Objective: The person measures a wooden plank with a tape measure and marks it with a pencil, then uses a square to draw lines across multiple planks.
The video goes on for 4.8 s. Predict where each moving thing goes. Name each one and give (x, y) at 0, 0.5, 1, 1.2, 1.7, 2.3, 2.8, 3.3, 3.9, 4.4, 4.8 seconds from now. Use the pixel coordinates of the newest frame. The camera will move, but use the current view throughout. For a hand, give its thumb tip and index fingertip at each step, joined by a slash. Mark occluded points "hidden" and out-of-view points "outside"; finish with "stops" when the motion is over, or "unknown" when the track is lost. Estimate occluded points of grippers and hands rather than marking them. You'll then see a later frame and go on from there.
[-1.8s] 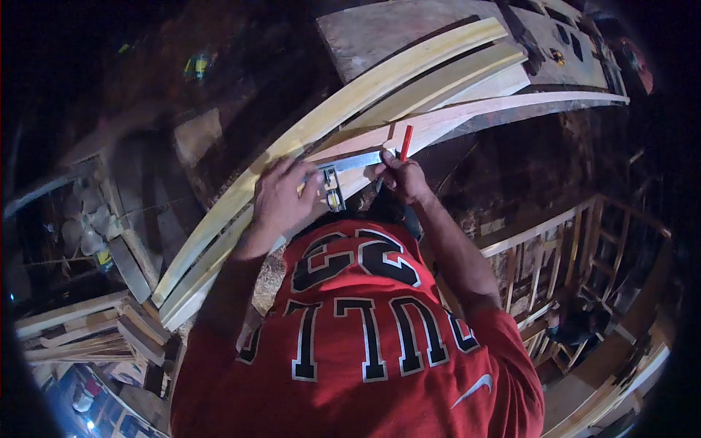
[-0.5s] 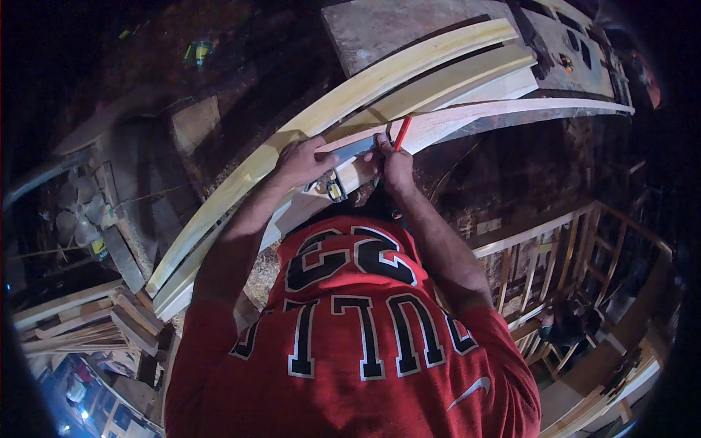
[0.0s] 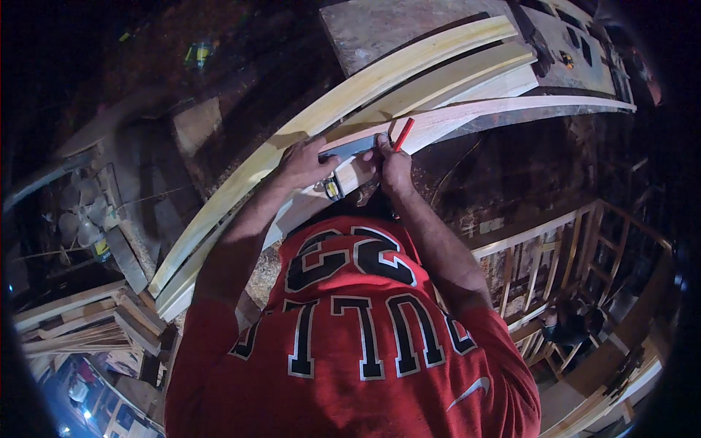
metal combination square: (331, 166) (330, 165) (327, 164) (327, 164) (326, 165) (324, 165) (322, 166) (327, 165) (345, 125) (358, 118) (359, 117)
red carpenter pencil: (403, 135) (401, 134) (398, 133) (403, 133) (435, 157) (410, 159) (429, 154) (386, 126) (417, 159) (394, 170) (401, 169)
left hand: (338, 160)/(325, 148) (337, 159)/(326, 148) (338, 156)/(327, 154) (337, 157)/(326, 154) (334, 158)/(324, 155) (333, 159)/(324, 156) (331, 158)/(320, 157) (333, 158)/(320, 155) (311, 151)/(299, 145) (353, 128)/(344, 121) (358, 129)/(346, 120)
right hand: (385, 132)/(371, 148) (382, 133)/(371, 152) (380, 133)/(372, 151) (384, 136)/(375, 151) (416, 141)/(412, 138) (397, 150)/(396, 139) (408, 150)/(406, 141) (370, 137)/(379, 145) (394, 168)/(385, 172) (379, 180)/(374, 186) (388, 175)/(384, 180)

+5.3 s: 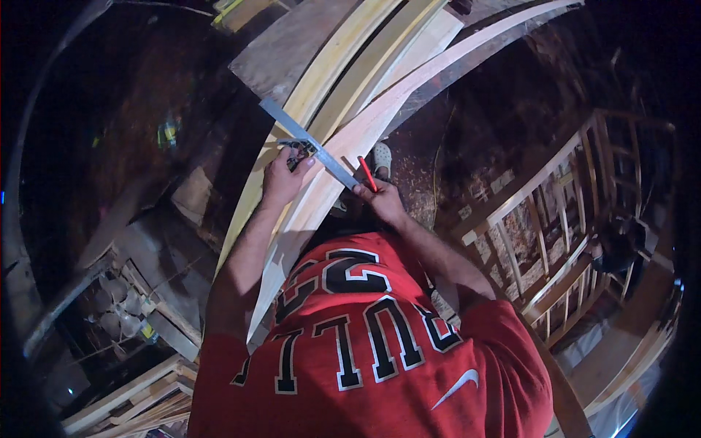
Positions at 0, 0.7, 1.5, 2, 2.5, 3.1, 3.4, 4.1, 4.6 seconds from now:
metal combination square: (309, 147) (306, 149) (306, 149) (307, 150) (308, 149) (308, 149) (291, 153) (285, 199) (289, 203)
red carpenter pencil: (368, 175) (383, 167) (362, 164) (361, 176) (363, 180) (361, 177) (397, 159) (369, 149) (359, 146)
left hand: (311, 160)/(296, 154) (310, 168)/(294, 160) (310, 168)/(295, 159) (309, 169)/(293, 161) (310, 168)/(295, 161) (311, 165)/(296, 161) (302, 172)/(287, 168) (299, 218)/(294, 210) (288, 218)/(303, 214)
right hand: (358, 188)/(358, 191) (371, 175)/(372, 169) (342, 159)/(334, 150) (344, 171)/(337, 159) (347, 176)/(339, 161) (345, 174)/(338, 161) (386, 176)/(382, 169) (348, 162)/(343, 170) (340, 157)/(336, 165)

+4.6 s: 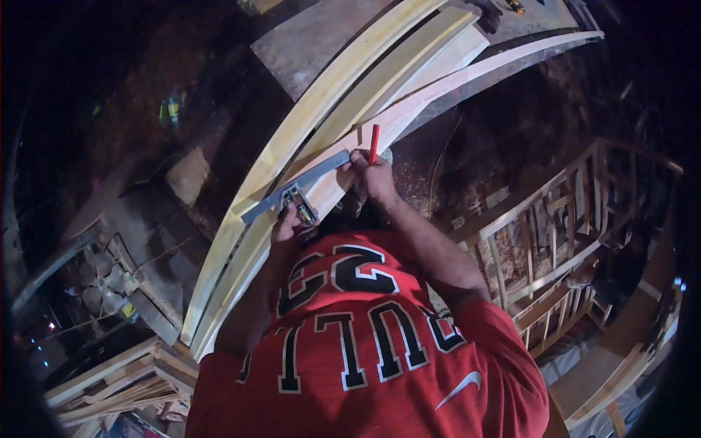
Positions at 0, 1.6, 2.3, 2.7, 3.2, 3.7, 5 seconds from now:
red carpenter pencil: (373, 145) (368, 142) (373, 141) (419, 149) (383, 138) (372, 142) (406, 117)
left hand: (290, 207)/(305, 205) (250, 211)/(241, 208) (279, 195)/(270, 195) stops
right hand: (354, 153)/(349, 160) (355, 152)/(351, 157) (354, 152)/(352, 154) (391, 142)/(377, 146) (353, 144)/(351, 141) (347, 153)/(345, 146) (379, 135)/(372, 125)

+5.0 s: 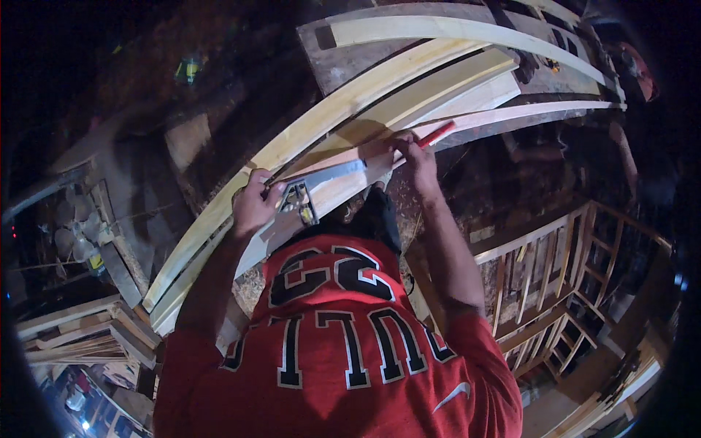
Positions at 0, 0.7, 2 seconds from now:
metal combination square: (302, 188) (327, 147) (327, 142)
red carpenter pencil: (429, 139) (367, 184) (374, 175)
left hand: (281, 184)/(270, 182) (316, 147)/(300, 135) (327, 158)/(314, 150)
right hand: (398, 150)/(394, 138) (358, 195)/(357, 186) (362, 185)/(359, 187)

